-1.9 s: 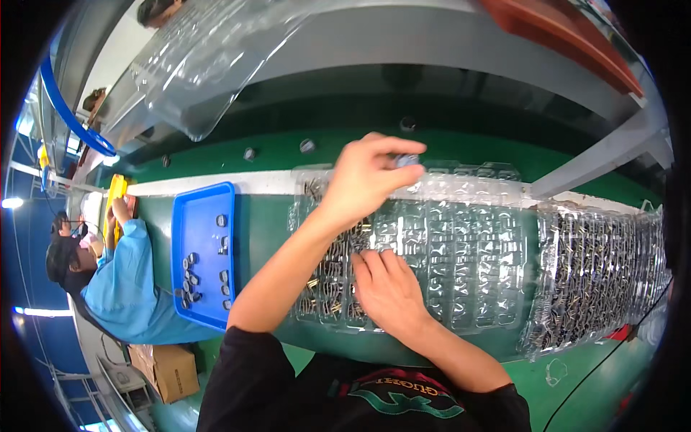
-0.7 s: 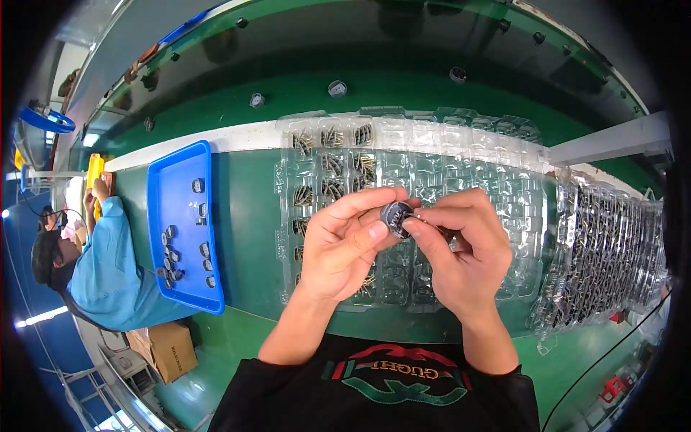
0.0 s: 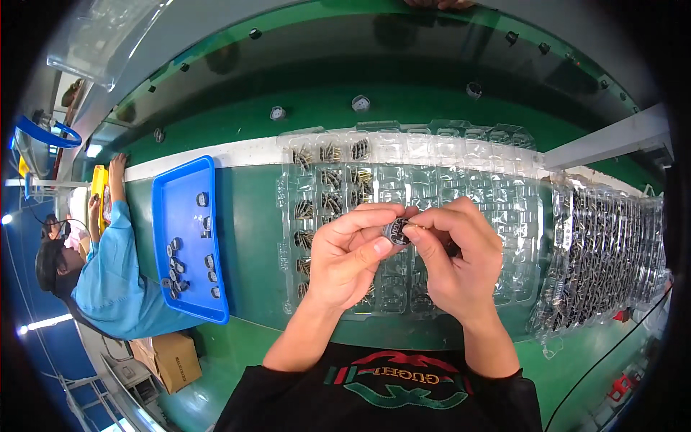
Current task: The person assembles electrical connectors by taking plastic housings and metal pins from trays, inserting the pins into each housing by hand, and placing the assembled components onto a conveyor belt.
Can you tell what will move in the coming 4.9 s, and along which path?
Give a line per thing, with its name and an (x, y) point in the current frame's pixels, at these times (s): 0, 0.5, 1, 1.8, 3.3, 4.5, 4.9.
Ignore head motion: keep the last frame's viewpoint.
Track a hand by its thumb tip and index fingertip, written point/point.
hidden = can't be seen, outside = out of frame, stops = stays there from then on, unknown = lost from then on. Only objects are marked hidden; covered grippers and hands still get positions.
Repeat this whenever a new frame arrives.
gray plastic connector housing: (395, 231) (398, 236) (393, 227) (417, 240) hidden (527, 97) (527, 97)
black insert with metal pins: (402, 230) (406, 231) (415, 223) (424, 239) hidden (528, 95) (528, 95)
gray plastic connector housing: (361, 104) (361, 104) (361, 104) (361, 104) (481, 92) (487, 231) (482, 266)
black insert with metal pins: hidden hidden hidden hidden (528, 251) (485, 245) (494, 262)
left hand: (383, 247)/(387, 215) (385, 250)/(391, 219) (377, 237)/(384, 203) (399, 251)/(404, 216) (477, 102)/(473, 83) (471, 234)/(481, 204) (457, 266)/(474, 229)
right hand: (410, 228)/(417, 218) (411, 230)/(418, 221) (422, 220)/(428, 206) (432, 231)/(444, 221) (516, 245)/(516, 210) (480, 255)/(486, 250) (487, 259)/(507, 247)

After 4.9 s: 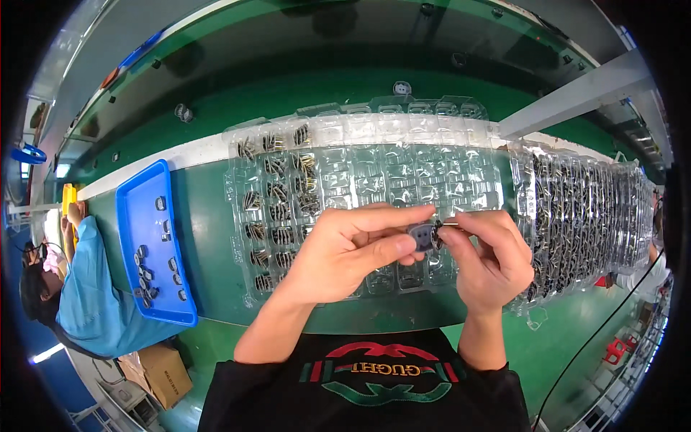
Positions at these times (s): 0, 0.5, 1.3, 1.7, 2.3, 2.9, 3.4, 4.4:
gray plastic connector housing: (421, 237) (424, 259) (385, 88) (373, 60) (406, 57) stops
black insert with metal pins: (438, 232) (432, 258) (390, 88) (376, 60) (406, 56) stops
gray plastic connector housing: (402, 89) (402, 89) (402, 89) (402, 89) (495, 78) (237, 202) (307, 222) (331, 245)
black insert with metal pins: hidden hidden hidden hidden hidden (321, 225) (328, 221) (344, 244)
left hand: (403, 242)/(419, 202) (398, 267)/(424, 227) (371, 89)/(376, 76) (361, 55)/(360, 47) (460, 97)/(466, 85) (273, 213)/(255, 172) (309, 231)/(320, 197) (333, 262)/(345, 213)
right hand: (437, 232)/(455, 216) (440, 261)/(451, 244) (408, 218)/(400, 178) (320, 236)/(320, 227) (302, 236)/(304, 227) (325, 231)/(325, 220) (351, 234)/(351, 214) (376, 271)/(368, 251)

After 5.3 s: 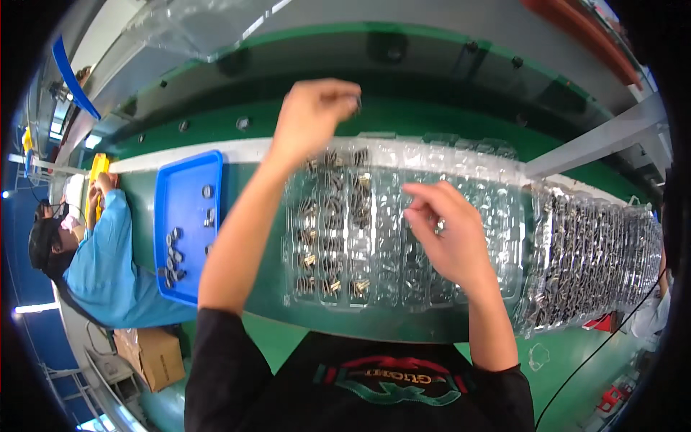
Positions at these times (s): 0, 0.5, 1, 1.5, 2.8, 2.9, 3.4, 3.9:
gray plastic connector housing: (355, 104) (348, 99) (377, 102) (426, 111) stops
black insert with metal pins: (357, 104) (350, 99) (378, 102) (426, 109) stops
gray plastic connector housing: hidden hidden hidden (340, 170) (407, 238) (411, 240) (413, 243) (386, 186)
black insert with metal pins: hidden hidden hidden (370, 219) (425, 254) (423, 245) (418, 243) (389, 187)
left hand: (351, 106)/(353, 93) (344, 91)/(342, 83) (422, 60)/(422, 44) (355, 175)/(349, 154) (402, 257)/(411, 208) (406, 258)/(414, 206) (416, 261)/(421, 207) (378, 184)/(380, 158)
right hand: (407, 219)/(408, 187) (364, 238)/(364, 229) (360, 240)/(358, 227) (378, 230)/(376, 206) (433, 254)/(439, 242) (434, 249)/(441, 238) (432, 243)/(435, 235) (412, 231)/(405, 207)

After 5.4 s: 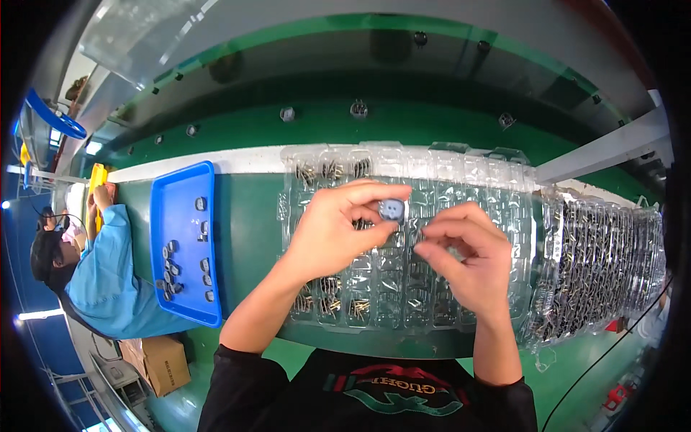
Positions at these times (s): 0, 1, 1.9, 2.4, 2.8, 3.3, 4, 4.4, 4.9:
gray plastic connector housing: (391, 210) (404, 237) (310, 112) (350, 113) (394, 116) (467, 128) stops
black insert with metal pins: (422, 237) (409, 237) (312, 113) (353, 113) (398, 115) (467, 126) stops
gray plastic connector housing: (286, 113) (286, 113) (286, 113) (286, 113) (393, 114) (404, 231) (395, 233) (393, 244) (399, 248)
black insert with metal pins: hidden hidden hidden hidden (444, 223) (417, 223) (411, 226) (406, 253) (408, 249)
left hand: (390, 227)/(403, 191) (400, 261)/(406, 235) (313, 112)/(315, 104) (350, 105)/(346, 87) (388, 128)/(388, 107) (403, 256)/(411, 201) (400, 258)/(418, 216) (398, 266)/(425, 222) (409, 268)/(427, 222)
right hand: (420, 249)/(427, 234) (430, 242)/(424, 220) (373, 271)/(378, 270) (371, 258)/(379, 255) (435, 232)/(441, 217) (430, 245)/(432, 231) (427, 252)/(422, 236) (436, 263)/(432, 253) (429, 248)/(434, 241)

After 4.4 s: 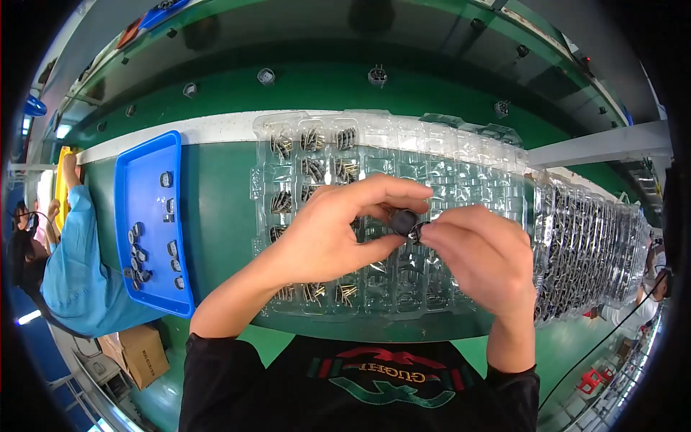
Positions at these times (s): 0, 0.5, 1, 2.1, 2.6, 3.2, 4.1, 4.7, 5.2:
gray plastic connector housing: (403, 221) (412, 226) hidden hidden (450, 96) stops
black insert with metal pins: (416, 232) (416, 226) hidden hidden (450, 92) stops
gray plastic connector housing: (266, 77) (266, 77) (266, 77) (360, 84) (324, 190) (364, 235) (367, 229) (358, 199) (332, 56)
black insert with metal pins: hidden hidden hidden (355, 285) (347, 263) (373, 238) (374, 230) (364, 199) (334, 56)
left hand: (393, 245)/(425, 197) (406, 247)/(430, 197) (377, 157)/(382, 124) (358, 101)/(365, 74) (336, 206)/(342, 159) (358, 251)/(367, 209) (352, 248)/(354, 203) (349, 207)/(350, 175) (324, 55)/(325, 48)
right hand: (437, 242)/(436, 231) (430, 225)/(439, 219) (409, 209)/(405, 182) (356, 298)/(361, 286) (363, 269)/(355, 262) (394, 237)/(390, 211) (391, 223)/(397, 204) (373, 222)/(376, 190) (357, 267)/(360, 264)

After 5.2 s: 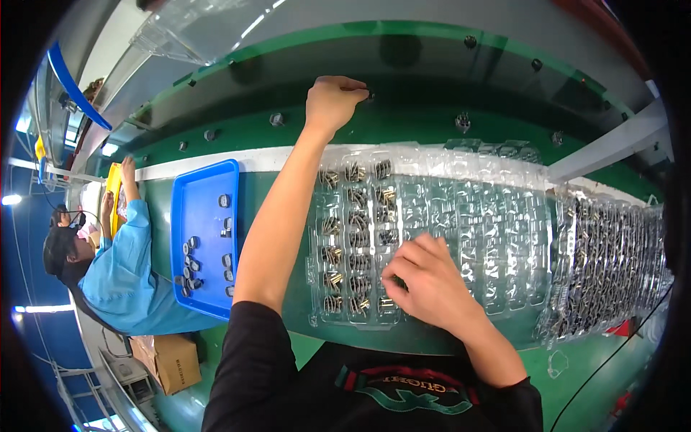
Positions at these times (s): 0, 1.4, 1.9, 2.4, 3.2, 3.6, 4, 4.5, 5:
gray plastic connector housing: (367, 95) (428, 102) stops
black insert with metal pins: (369, 95) (428, 100) stops
gray plastic connector housing: (276, 120) (437, 236) (425, 227) (336, 109) (370, 112) stops
black insert with metal pins: hidden (441, 241) (427, 229) (339, 109) (370, 109) stops
gray plastic connector housing: (209, 135) (209, 135) (209, 135) (209, 135) (286, 117) (399, 213) (413, 233) (409, 240) (355, 124)
black insert with metal pins: hidden hidden hidden hidden (420, 256) (424, 245) (421, 248) (413, 246) (359, 120)
left hand: (360, 95)/(361, 88) (430, 260)/(439, 192) (423, 243)/(428, 186) (329, 108)/(328, 97) (297, 120)/(291, 118) (405, 237)/(404, 202) (406, 253)/(413, 204) (412, 259)/(418, 208) (360, 119)/(358, 103)
right hand: (392, 281)/(395, 277) (450, 236)/(457, 207) (451, 235)/(443, 212) (387, 293)/(400, 288) (411, 274)/(417, 242) (424, 261)/(416, 232) (431, 247)/(431, 233) (431, 247)/(424, 231) (398, 280)/(399, 275)

